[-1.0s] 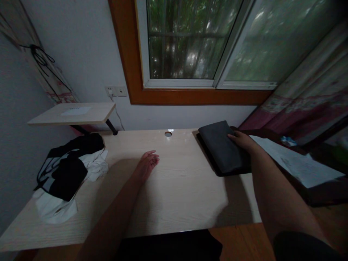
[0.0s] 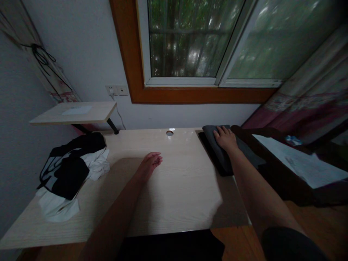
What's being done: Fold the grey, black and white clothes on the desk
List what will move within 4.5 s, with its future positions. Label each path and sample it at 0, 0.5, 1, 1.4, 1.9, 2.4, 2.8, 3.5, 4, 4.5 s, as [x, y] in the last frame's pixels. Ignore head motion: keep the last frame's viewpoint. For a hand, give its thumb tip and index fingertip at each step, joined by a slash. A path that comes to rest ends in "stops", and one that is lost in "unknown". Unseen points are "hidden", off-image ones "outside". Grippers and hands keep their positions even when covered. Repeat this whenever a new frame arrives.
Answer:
black Nike T-shirt: [69, 165] [69, 165] [69, 165] [69, 165] [69, 165] [69, 165] [69, 165] [78, 160] [85, 156] [164, 173]
left hand: [158, 156]/[159, 154] [159, 156]/[160, 154] [159, 155]/[159, 154] [158, 156]/[159, 154] [158, 158]/[159, 155] [158, 159]/[161, 158] [146, 155]/[151, 152] unknown
right hand: [214, 131]/[217, 127] [207, 134]/[209, 126] [180, 157]/[176, 150] stops

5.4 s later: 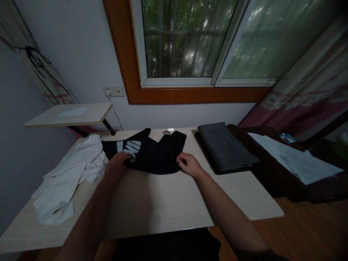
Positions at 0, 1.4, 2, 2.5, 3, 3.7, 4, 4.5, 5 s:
black Nike T-shirt: [150, 154] [154, 161] [159, 166] [163, 170] [162, 159] [154, 169] [155, 170] [141, 178] [143, 181]
left hand: [121, 165]/[131, 157] [133, 161]/[133, 153] [145, 175]/[144, 181] [154, 165]/[164, 162] [139, 159]/[144, 156] [143, 158]/[148, 155] [141, 155]/[146, 152] [113, 162]/[113, 163] [138, 154]/[139, 153]
right hand: [179, 161]/[177, 163] [178, 154]/[179, 146] [187, 150]/[187, 148] unknown

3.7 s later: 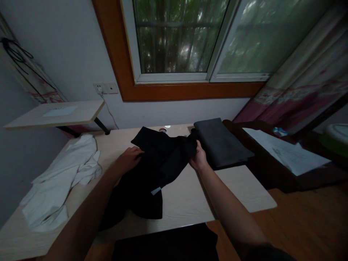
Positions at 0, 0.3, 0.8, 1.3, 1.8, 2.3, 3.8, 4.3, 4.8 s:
black Nike T-shirt: [150, 168] [151, 169] [137, 178] [139, 181] [140, 180] [140, 181] [155, 182] [158, 179] [157, 168]
left hand: [139, 158]/[144, 154] [137, 155]/[141, 151] [108, 163]/[107, 164] [133, 153]/[134, 152] [135, 154]/[135, 146] [137, 154]/[140, 149] [155, 146]/[160, 149] [147, 144]/[152, 147] unknown
right hand: [191, 143]/[194, 143] [193, 143]/[196, 143] [188, 146]/[190, 145] [184, 147]/[180, 144] [179, 151]/[180, 151] [181, 147]/[180, 149] [183, 151]/[183, 146] unknown

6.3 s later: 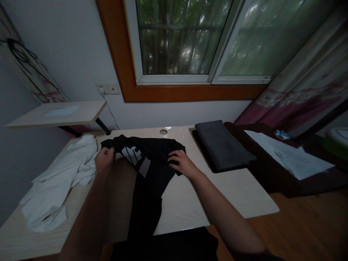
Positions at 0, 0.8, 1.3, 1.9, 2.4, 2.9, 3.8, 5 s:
black Nike T-shirt: [151, 170] [161, 163] [155, 158] [156, 152] [157, 152] [156, 157] [155, 157] [152, 160]
left hand: [114, 148]/[111, 153] [141, 162]/[148, 158] [124, 155]/[127, 152] [111, 151]/[116, 151] [142, 161]/[146, 149] [120, 162]/[126, 167] [133, 162]/[135, 158] [138, 165]/[142, 158]
right hand: [170, 164]/[167, 161] [172, 159]/[167, 159] [173, 155]/[170, 155] [176, 147]/[176, 141] [178, 148]/[176, 144] [183, 146]/[179, 142] [180, 148]/[179, 145] [179, 148]/[178, 142]

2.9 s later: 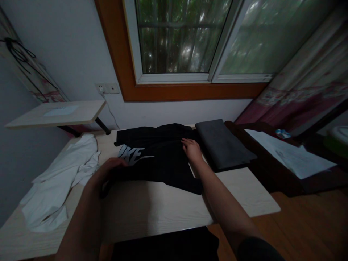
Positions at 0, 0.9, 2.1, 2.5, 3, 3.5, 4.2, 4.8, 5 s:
black Nike T-shirt: [157, 157] [155, 157] [152, 160] [152, 167] [156, 185] [154, 189] [155, 196] stops
left hand: [120, 162]/[126, 167] [133, 162]/[136, 158] [138, 164]/[142, 158] [144, 167]/[146, 166] [146, 186]/[152, 183] [131, 161]/[133, 156] [131, 174]/[131, 178] [137, 145]/[138, 142] [134, 142]/[135, 142]
right hand: [183, 145]/[180, 142] [180, 147]/[180, 144] [180, 147]/[178, 142] [182, 145]/[181, 146] [181, 144]/[181, 148] [176, 151]/[175, 152] [178, 168]/[181, 172] [167, 157]/[164, 156] [169, 157]/[165, 157]

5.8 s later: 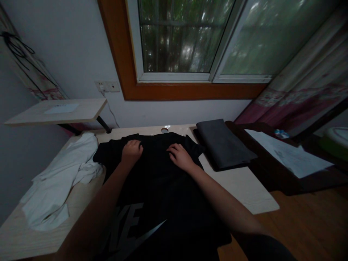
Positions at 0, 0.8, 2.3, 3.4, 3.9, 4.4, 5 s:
left hand: [141, 146]/[141, 142] [135, 148]/[133, 141] [142, 156]/[146, 148] [131, 148]/[130, 140] [128, 149]/[127, 142] stops
right hand: [170, 154]/[166, 151] [169, 147]/[167, 142] [147, 158]/[147, 148] [182, 147]/[181, 143] [192, 149]/[194, 143] [194, 146]/[193, 143] [193, 146]/[193, 141]

